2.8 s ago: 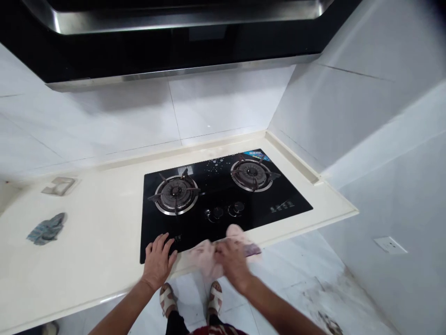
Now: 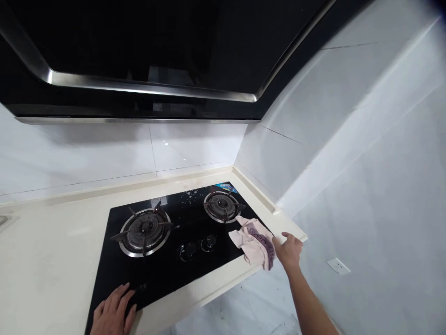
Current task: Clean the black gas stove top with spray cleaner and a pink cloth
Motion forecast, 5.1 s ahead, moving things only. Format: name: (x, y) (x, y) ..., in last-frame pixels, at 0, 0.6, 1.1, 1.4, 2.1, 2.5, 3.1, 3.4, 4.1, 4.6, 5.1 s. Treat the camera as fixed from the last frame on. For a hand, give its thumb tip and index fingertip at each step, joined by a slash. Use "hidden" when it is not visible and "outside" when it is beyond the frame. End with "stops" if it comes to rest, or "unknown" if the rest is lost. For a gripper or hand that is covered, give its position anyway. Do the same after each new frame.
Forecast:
pink cloth with purple pattern: (254, 242) (234, 252) (224, 254) (214, 231) (208, 242) (206, 254) (203, 257) (206, 274) (192, 267) (219, 267) (217, 267)
right hand: (273, 233)/(278, 229) (232, 245)/(229, 238) (218, 235)/(212, 238) (198, 229)/(195, 232) (208, 279)/(198, 279) (220, 262)/(220, 254) (202, 248)/(202, 246) (201, 287)/(200, 284) (170, 262)/(171, 253) (205, 279)/(201, 268) (205, 277)/(203, 268)

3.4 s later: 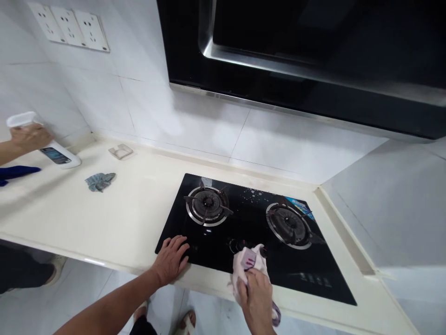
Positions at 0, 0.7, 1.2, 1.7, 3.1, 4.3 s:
pink cloth with purple pattern: (251, 272) (237, 256) (266, 276) (264, 274) (281, 271) (235, 272)
right hand: (242, 279)/(241, 275) (219, 238)/(221, 231) (246, 274)/(246, 263) (247, 272)/(247, 264) (273, 250)/(277, 251) (213, 264)/(213, 256)

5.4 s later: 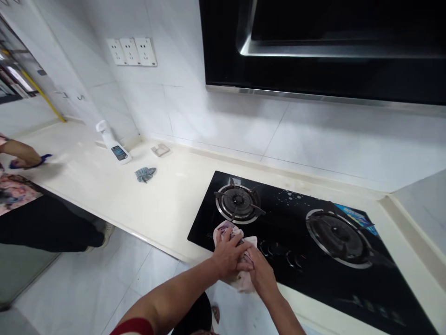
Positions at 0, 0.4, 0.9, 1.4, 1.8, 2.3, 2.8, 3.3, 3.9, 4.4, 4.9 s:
pink cloth with purple pattern: (237, 253) (217, 231) (243, 270) (164, 238) (154, 229) (225, 269) outside (346, 309) outside (359, 334) outside
left hand: (253, 271)/(250, 243) (220, 243)/(219, 227) (243, 305)/(240, 286) (157, 250)/(162, 242) (147, 242)/(154, 232) (210, 266)/(222, 263) outside (299, 307)/(323, 296) (288, 289)/(318, 295) (293, 292)/(316, 293) (293, 293)/(321, 297)
right hand: (247, 257)/(242, 245) (225, 248)/(220, 235) (256, 301)/(249, 291) (163, 252)/(163, 249) (158, 250)/(156, 242) (230, 283)/(229, 276) outside (329, 301)/(337, 300) outside outside outside

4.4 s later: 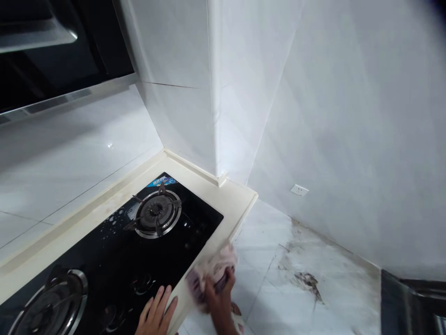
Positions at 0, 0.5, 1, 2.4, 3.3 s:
pink cloth with purple pattern: (211, 275) (243, 225) (199, 291) (188, 190) (176, 288)
left hand: (170, 324)/(177, 298) (169, 327)/(178, 300) (170, 326)/(178, 300) outside/(181, 307) outside
right hand: (214, 270)/(228, 260) (229, 232)/(235, 225) (204, 276)/(210, 263) (185, 202)/(182, 191) (168, 314)/(170, 289)

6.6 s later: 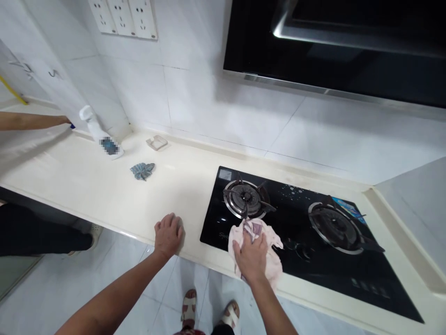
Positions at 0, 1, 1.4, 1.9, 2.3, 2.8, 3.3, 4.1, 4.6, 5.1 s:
pink cloth with purple pattern: (255, 248) (196, 228) (190, 201) (189, 225) (196, 225) (164, 224) (175, 188) (106, 219) (192, 248) (277, 283)
left hand: (179, 228)/(180, 219) (198, 244)/(192, 228) (162, 209)/(168, 196) (191, 233)/(191, 215) (208, 241)/(209, 238) (160, 246)/(167, 226) (173, 204)/(175, 186) (104, 250)/(108, 224) (189, 264)/(195, 257) (271, 300)/(284, 291)
right hand: (235, 241)/(243, 231) (201, 212)/(200, 211) (215, 211)/(216, 204) (234, 247)/(243, 241) (234, 248)/(245, 239) (165, 238)/(166, 223) (177, 195)/(177, 189) (114, 235)/(109, 226) (209, 269)/(197, 261) (282, 293)/(280, 273)

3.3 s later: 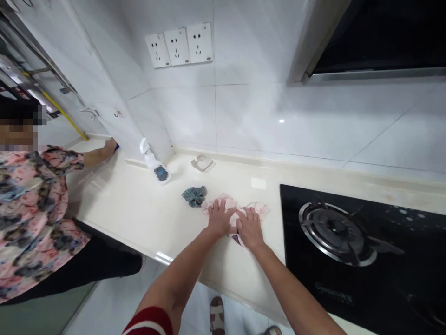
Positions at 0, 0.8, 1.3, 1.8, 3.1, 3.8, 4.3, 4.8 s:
pink cloth with purple pattern: (234, 214) (169, 254) (277, 300) outside (195, 271) (169, 265) (235, 301) (214, 274)
left hand: (236, 235)/(234, 212) (171, 292)/(171, 259) (282, 328)/(287, 316) outside (182, 281)/(191, 268) (176, 270)/(181, 259) (231, 309)/(237, 301) unknown
right hand: (240, 224)/(237, 215) (180, 274)/(173, 262) outside/(289, 322) outside (204, 294)/(204, 278) (247, 303)/(242, 282) (257, 301)/(249, 285) (252, 298)/(245, 285)

